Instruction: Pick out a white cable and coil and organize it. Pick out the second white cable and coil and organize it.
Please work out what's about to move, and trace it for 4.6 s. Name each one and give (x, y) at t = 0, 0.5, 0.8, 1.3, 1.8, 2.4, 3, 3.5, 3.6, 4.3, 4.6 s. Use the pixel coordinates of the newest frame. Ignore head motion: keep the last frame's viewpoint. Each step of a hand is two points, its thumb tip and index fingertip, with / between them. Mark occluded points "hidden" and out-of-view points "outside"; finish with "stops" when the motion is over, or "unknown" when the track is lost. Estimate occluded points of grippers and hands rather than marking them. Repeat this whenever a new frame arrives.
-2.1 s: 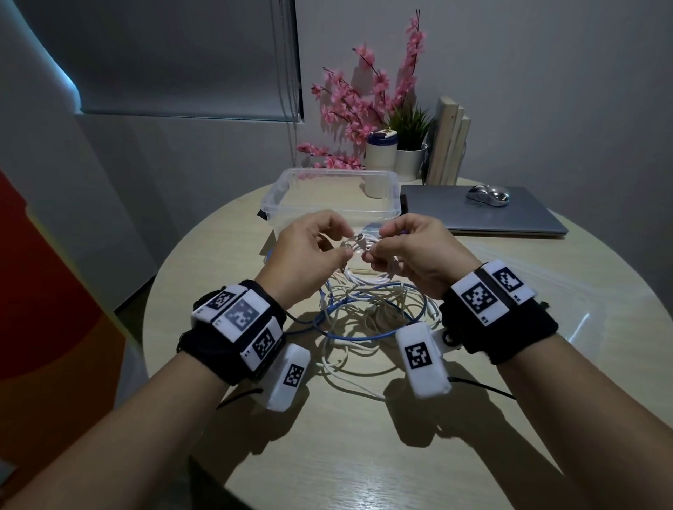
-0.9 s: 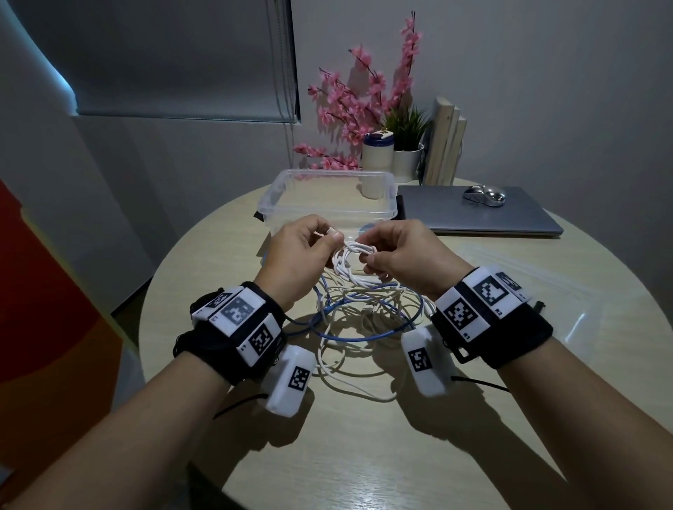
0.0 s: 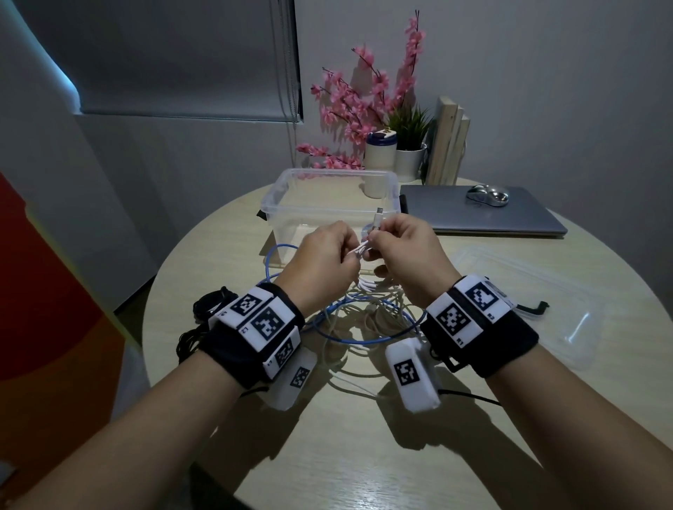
bright white cable: (366, 258) (363, 261) (358, 261) (360, 263) (361, 257) (364, 254) (318, 280) (218, 312) (220, 332) (269, 417) (287, 402)
off-white cable: (365, 318) (365, 318) (365, 318) (365, 318) (365, 318) (365, 318) (365, 318) (365, 318) (365, 318) (273, 312) (325, 323)
left hand: (352, 249)/(355, 251) (347, 244)/(352, 244) (345, 237)/(351, 231) (350, 236)/(349, 238) (343, 234)/(350, 239) (354, 241)/(351, 238) (321, 258)/(322, 252) (226, 285)/(221, 285) (224, 306)/(219, 306) (274, 381)/(267, 374) (290, 369)/(277, 364)
right hand: (371, 236)/(368, 239) (370, 232)/(372, 222) (371, 237)/(354, 238) (360, 241)/(357, 240) (362, 235)/(357, 240) (368, 225)/(362, 231) (326, 255)/(327, 263) (272, 313)/(267, 313) (278, 342)/(268, 344) (313, 298)/(308, 302) (312, 276)/(314, 282)

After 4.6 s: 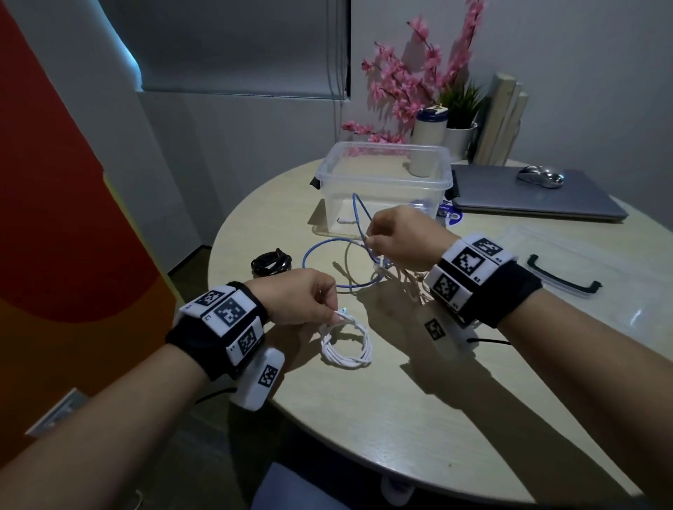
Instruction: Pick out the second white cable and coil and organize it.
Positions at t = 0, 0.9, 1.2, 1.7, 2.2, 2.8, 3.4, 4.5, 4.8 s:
bright white cable: (346, 342) (367, 328) stops
off-white cable: (389, 269) (453, 208) (442, 170) (426, 172) (430, 154) (378, 195) (442, 159) (451, 158) (440, 121)
blue cable: (343, 252) (343, 252) (343, 252) (421, 225) (400, 227) (405, 229) (453, 251) stops
left hand: (343, 319)/(332, 314) (420, 219)/(415, 225) (404, 179)/(409, 174) (386, 137)/(398, 158) (358, 97)/(382, 111) (327, 152)/(338, 153) (426, 174)/(429, 184) (420, 164)/(431, 168) (379, 115)/(394, 122)
right hand: (366, 237)/(368, 243) (469, 154)/(459, 156) (463, 180)/(454, 178) (436, 194)/(454, 196) (442, 222)/(427, 203) (443, 223)/(429, 207) (435, 181)/(431, 196) (442, 167)/(433, 173) (458, 181)/(453, 190)

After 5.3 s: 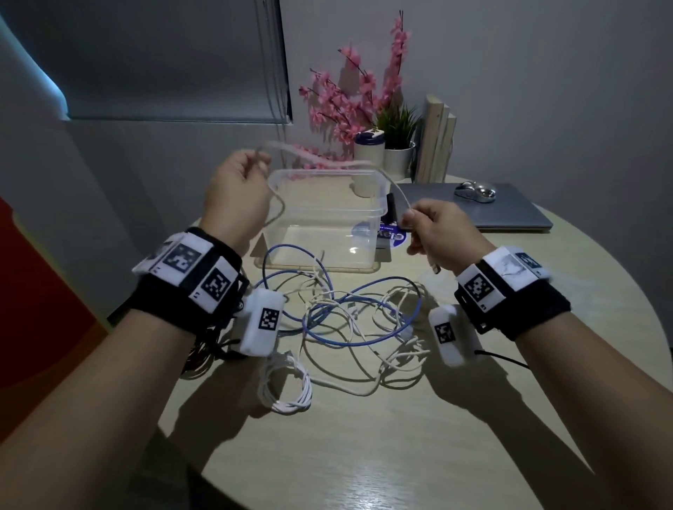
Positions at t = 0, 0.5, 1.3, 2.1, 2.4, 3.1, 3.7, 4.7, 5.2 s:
off-white cable: (336, 164) (377, 210) (404, 244) (394, 213) (401, 226) (369, 220) (404, 224) (382, 202) (422, 206)
left hand: (255, 167)/(272, 158) (367, 284)/(365, 233) (386, 295)/(391, 300) (362, 257)/(369, 254) (369, 286)/(370, 291) (332, 194)/(333, 200) (371, 283)/(370, 291) (369, 235)/(379, 231) (397, 283)/(399, 286)
right hand: (408, 209)/(399, 224) (426, 193)/(414, 206) (405, 188)/(388, 188) (402, 173)/(391, 198) (415, 181)/(396, 188) (382, 183)/(390, 218) (416, 163)/(399, 178) (404, 159)/(401, 194) (434, 141)/(420, 159)

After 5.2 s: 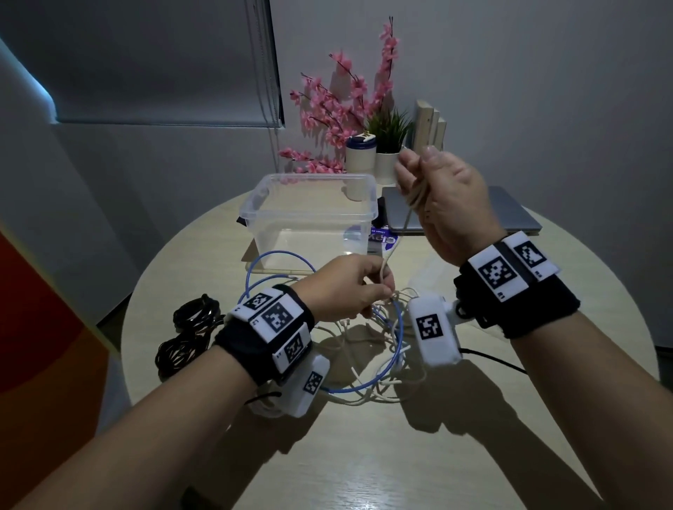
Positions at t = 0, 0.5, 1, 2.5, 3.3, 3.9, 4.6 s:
off-white cable: (410, 210) (383, 216) (371, 228) (369, 231) (354, 230) stops
left hand: (387, 287)/(389, 290) (371, 221)/(375, 218) (371, 216)/(383, 221) (319, 233)/(318, 237) (353, 222)/(359, 226) (372, 267)/(374, 265) (381, 272)/(380, 268)
right hand: (421, 147)/(407, 165) (394, 193)/(394, 226) (386, 189)/(387, 227) (383, 206)/(371, 219) (369, 216)/(358, 223) (379, 209)/(369, 220) (367, 221)/(359, 219)

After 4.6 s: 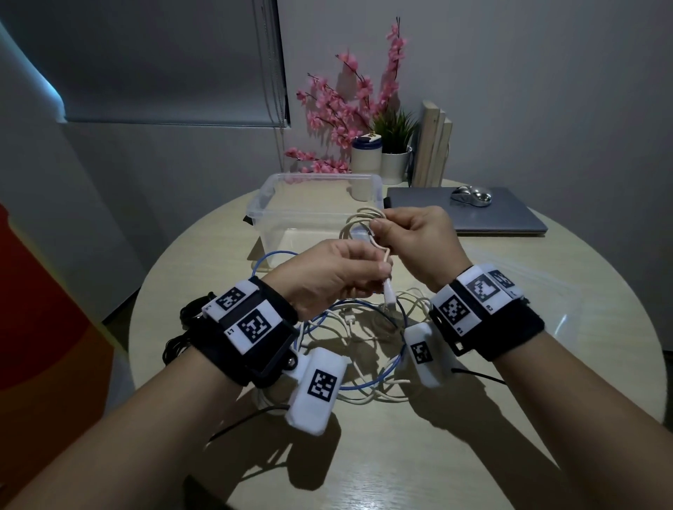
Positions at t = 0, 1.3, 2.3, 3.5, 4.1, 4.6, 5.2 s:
off-white cable: (366, 231) (376, 223) (362, 225) (372, 218) (357, 215) (350, 224) (335, 239)
left hand: (388, 272)/(388, 267) (358, 229)/(373, 231) (359, 237)/(357, 247) (365, 249)/(360, 265) (352, 248)/(354, 243) (349, 243)/(345, 230) (327, 233)/(319, 232)
right hand: (373, 221)/(366, 219) (390, 202)/(379, 209) (379, 217)/(374, 222) (387, 214)/(379, 221) (374, 215)/(369, 219) (365, 228)/(358, 232) (344, 242)/(337, 246)

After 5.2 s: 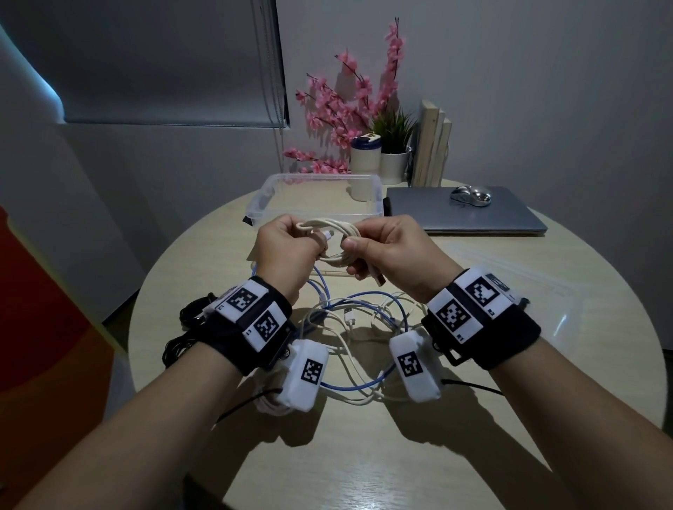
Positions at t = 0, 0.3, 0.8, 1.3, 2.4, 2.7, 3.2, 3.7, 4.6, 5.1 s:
off-white cable: (334, 240) (345, 231) (343, 247) (343, 248) (339, 255) (338, 257) (342, 263) (352, 249) stops
left hand: (326, 234)/(319, 232) (341, 235)/(330, 227) (351, 271)/(345, 258) (356, 268)/(352, 255) (348, 260)/(349, 257) (345, 267)/(336, 260) (350, 278)/(354, 267) (353, 279)/(346, 255) (357, 265)/(353, 255) (353, 255)/(350, 261)
right hand: (344, 242)/(336, 246) (359, 231)/(353, 235) (356, 239)/(350, 243) (357, 237)/(352, 241) (352, 245)/(346, 250) (349, 245)/(347, 250) (351, 251)/(347, 249) (364, 237)/(365, 246) stops

